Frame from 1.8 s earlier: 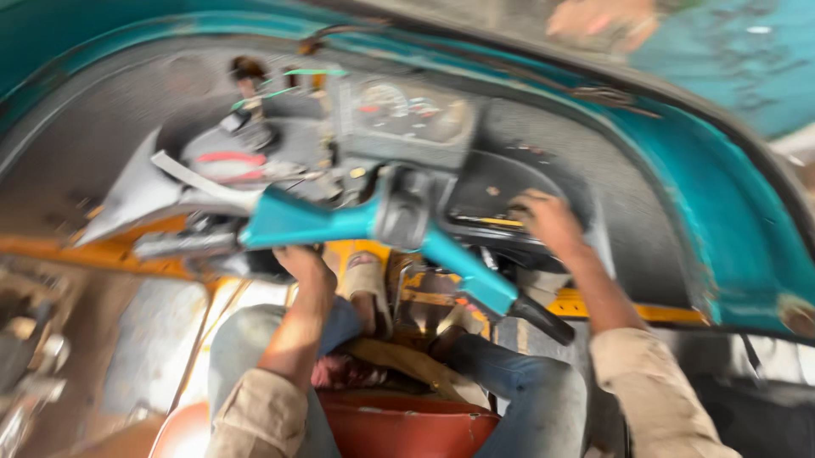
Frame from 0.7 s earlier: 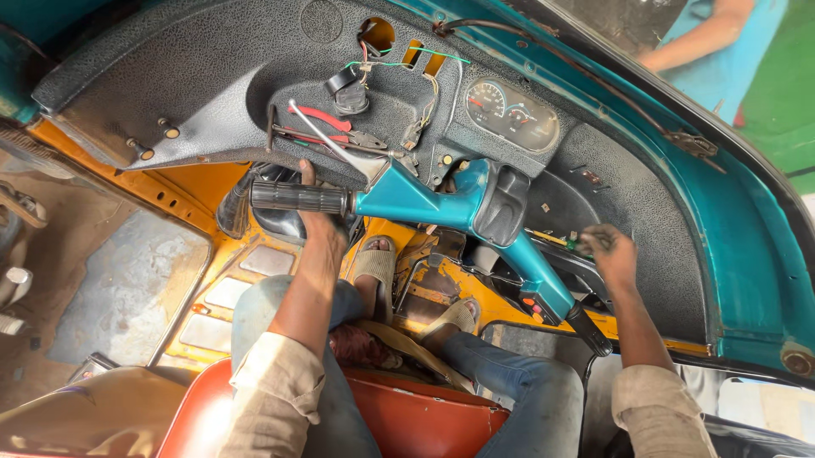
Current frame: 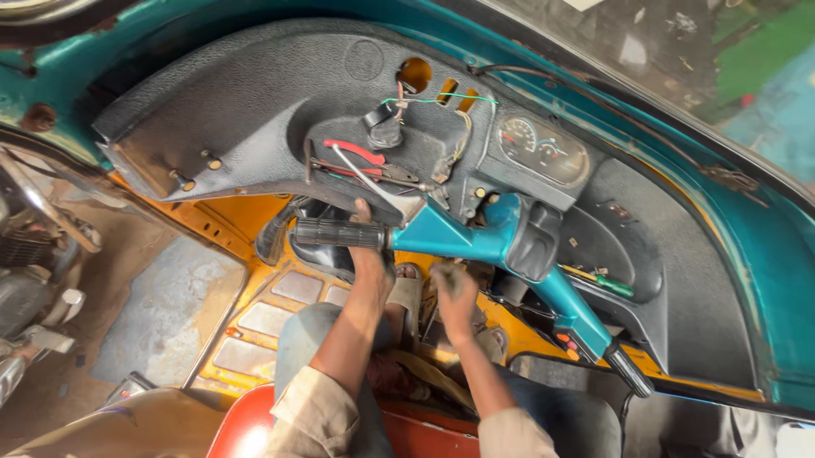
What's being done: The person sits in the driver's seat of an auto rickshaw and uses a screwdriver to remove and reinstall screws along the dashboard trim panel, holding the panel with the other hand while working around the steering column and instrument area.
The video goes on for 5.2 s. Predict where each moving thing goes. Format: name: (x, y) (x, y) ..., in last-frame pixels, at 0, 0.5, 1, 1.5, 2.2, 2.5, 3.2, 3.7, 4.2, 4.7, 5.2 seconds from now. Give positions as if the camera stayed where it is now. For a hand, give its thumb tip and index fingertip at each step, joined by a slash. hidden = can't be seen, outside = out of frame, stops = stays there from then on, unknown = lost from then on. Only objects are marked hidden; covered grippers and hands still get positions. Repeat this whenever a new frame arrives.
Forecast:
green-handled screwdriver with yellow shaft: (595, 279) (595, 279) (595, 279) (595, 279) (595, 279) (595, 279) (617, 254) (596, 262) stops
dark gray dashboard trim panel: (484, 165) (475, 161) (471, 164) (477, 163) (504, 175) (502, 178) (498, 176) (495, 178) (492, 179) (490, 178) (482, 177)
left hand: (357, 191)/(374, 195) (342, 186)/(361, 188) (350, 196)/(369, 193) (355, 198)/(378, 190) (364, 199)/(389, 194) (363, 199)/(388, 196) (360, 202)/(382, 203) (341, 195)/(365, 193) (201, 212)/(200, 193) (128, 207)/(96, 179) (95, 211)/(106, 182)
right hand: (433, 263)/(433, 256) (433, 214)/(440, 203) (428, 219)/(429, 211) (417, 216)/(417, 206) (646, 307)/(636, 301) (617, 288)/(625, 261) (633, 262)/(644, 254) (617, 283)/(629, 280) (615, 285)/(618, 287) (320, 311)/(318, 301) (148, 249)/(140, 248)

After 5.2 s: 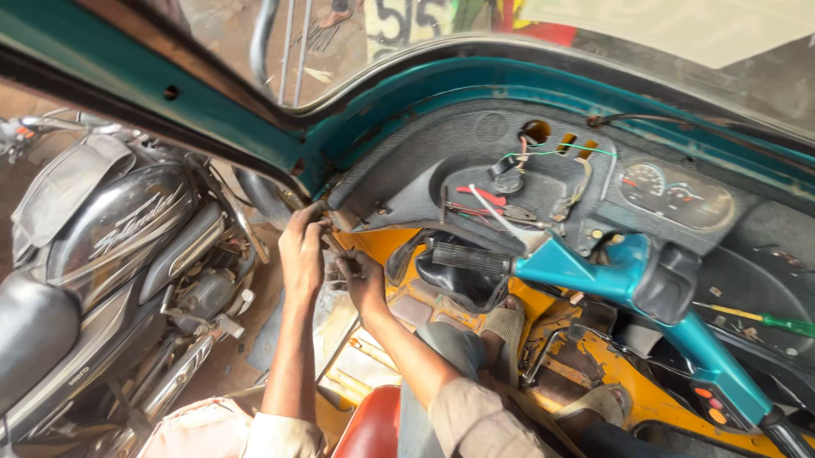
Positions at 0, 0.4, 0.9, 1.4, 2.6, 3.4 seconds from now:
dark gray dashboard trim panel: (611, 214) (599, 210) (606, 199) (607, 200) (608, 199) (628, 211)
left hand: (315, 219)/(321, 201) (305, 223)/(328, 208) (307, 220)/(329, 202) (305, 224)/(330, 205) (326, 229)/(331, 211) (349, 211)/(335, 217)
right hand: (335, 250)/(330, 249) (339, 214)/(341, 214) (333, 198)/(366, 184) (325, 197)/(358, 188) (328, 202)/(351, 187) (598, 387)/(580, 385)

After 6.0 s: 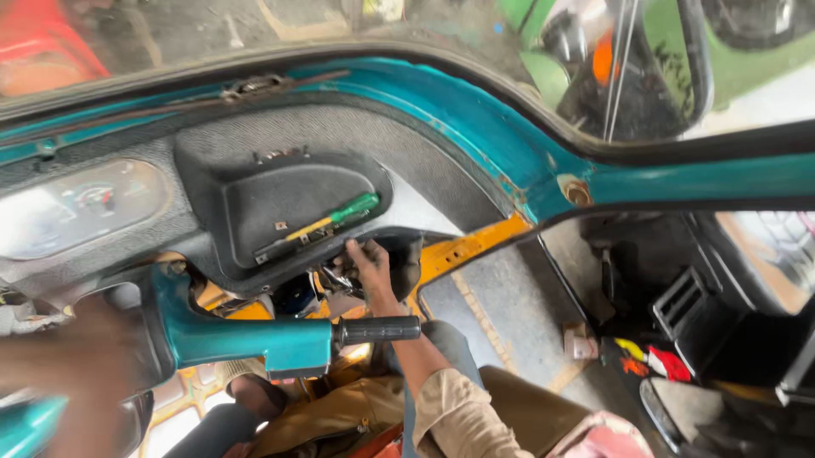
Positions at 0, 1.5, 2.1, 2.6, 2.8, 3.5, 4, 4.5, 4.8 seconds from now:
dark gray dashboard trim panel: (89, 261) (175, 212) (187, 206) (123, 250) (97, 255) (62, 274) (46, 269) (37, 266) (39, 270)
left hand: (172, 279)/(150, 240) (508, 227)/(499, 184) (503, 232)/(453, 145) (498, 232)/(426, 156) (502, 232)/(426, 154) (233, 200)/(174, 135) (176, 267)/(198, 145) (171, 259)/(143, 141) (174, 259)/(143, 144)
right hand: (350, 241)/(344, 249) (347, 237)/(347, 245) (503, 229)/(475, 223) (494, 222)/(467, 220) (492, 220)/(466, 218) (505, 220)/(447, 225) (506, 222)/(459, 217) (503, 221)/(462, 210) (498, 222)/(460, 212)

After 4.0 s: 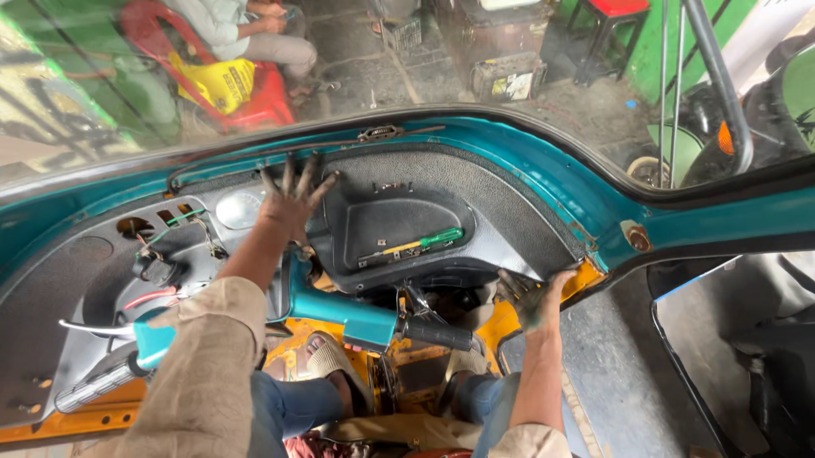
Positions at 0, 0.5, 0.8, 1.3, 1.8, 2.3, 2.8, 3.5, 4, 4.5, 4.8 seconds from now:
green-handled screwdriver with yellow shaft: (418, 243) (418, 243) (418, 243) (418, 243) (418, 243) (418, 243) (418, 243) (418, 243) (448, 226) (511, 300) (502, 329)
dark gray dashboard trim panel: (236, 242) (232, 239) (232, 241) (296, 222) (306, 209) (335, 219) (328, 221) (245, 238) stops
left hand: (306, 254)/(339, 171) (304, 248)/(308, 166) (306, 248)/(308, 168) (321, 255)/(324, 155) (334, 257)/(328, 153) (419, 230)/(389, 187) (545, 277)/(551, 236) (374, 250)/(375, 242) (411, 230)/(406, 219) (418, 248)/(413, 240) (408, 242)/(410, 234)
right hand: (580, 268)/(541, 263) (578, 266)/(544, 257) (572, 266)/(540, 257) (571, 264)/(550, 253) (571, 261)/(552, 251) (586, 259)/(566, 260) (586, 261)/(569, 260) (455, 234)/(458, 226) (442, 225)/(448, 207) (503, 308)/(512, 301) (497, 332)/(505, 323)

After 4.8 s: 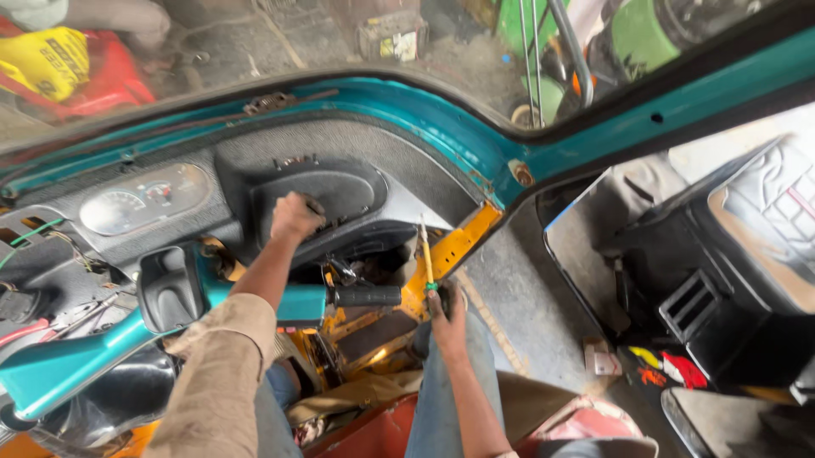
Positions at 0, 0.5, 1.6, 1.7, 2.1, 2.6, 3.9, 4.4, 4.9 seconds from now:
green-handled screwdriver with yellow shaft: (429, 277) (444, 289) (425, 327) (422, 352) (417, 437) (407, 427) (430, 415) (439, 408) (436, 416)
left hand: (325, 213)/(326, 205) (323, 213)/(331, 209) (388, 307)/(388, 292) (422, 367)/(423, 359) (372, 366)/(367, 367) (352, 366)/(368, 403) (390, 351)/(397, 386) (391, 339)/(400, 375) (384, 346)/(392, 384)
right hand: (427, 279)/(432, 269) (436, 296)/(439, 289) (431, 355)/(429, 350) (423, 384)/(422, 379) outside/(418, 457) outside outside outside outside

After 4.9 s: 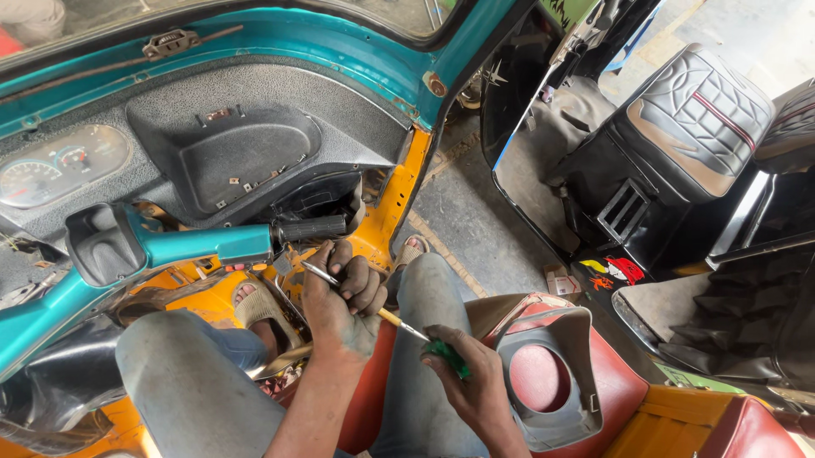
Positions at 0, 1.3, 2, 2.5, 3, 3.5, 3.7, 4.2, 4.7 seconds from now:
green-handled screwdriver with yellow shaft: (397, 323) (453, 305) (456, 300) (456, 302) (453, 228) (441, 195) stops
dark gray dashboard trim panel: (64, 210) (64, 210) (64, 210) (64, 210) (64, 210) (64, 210) (182, 164) (181, 166) (191, 171)
left hand: (324, 243)/(335, 273) (390, 241)/(404, 239) (401, 236)/(413, 236) (401, 236)/(412, 231) (414, 173)/(423, 175) (407, 146)/(410, 148) (403, 146)/(408, 148) (396, 149)/(401, 152) (364, 133)/(378, 155)
right hand: (425, 359)/(431, 331) (460, 331)/(470, 313) (462, 323)/(471, 309) (461, 324)/(471, 312) (458, 247)/(466, 240) (444, 211)/(452, 204) (443, 210)/(451, 203) (444, 214)/(454, 204) (443, 210)/(457, 211)

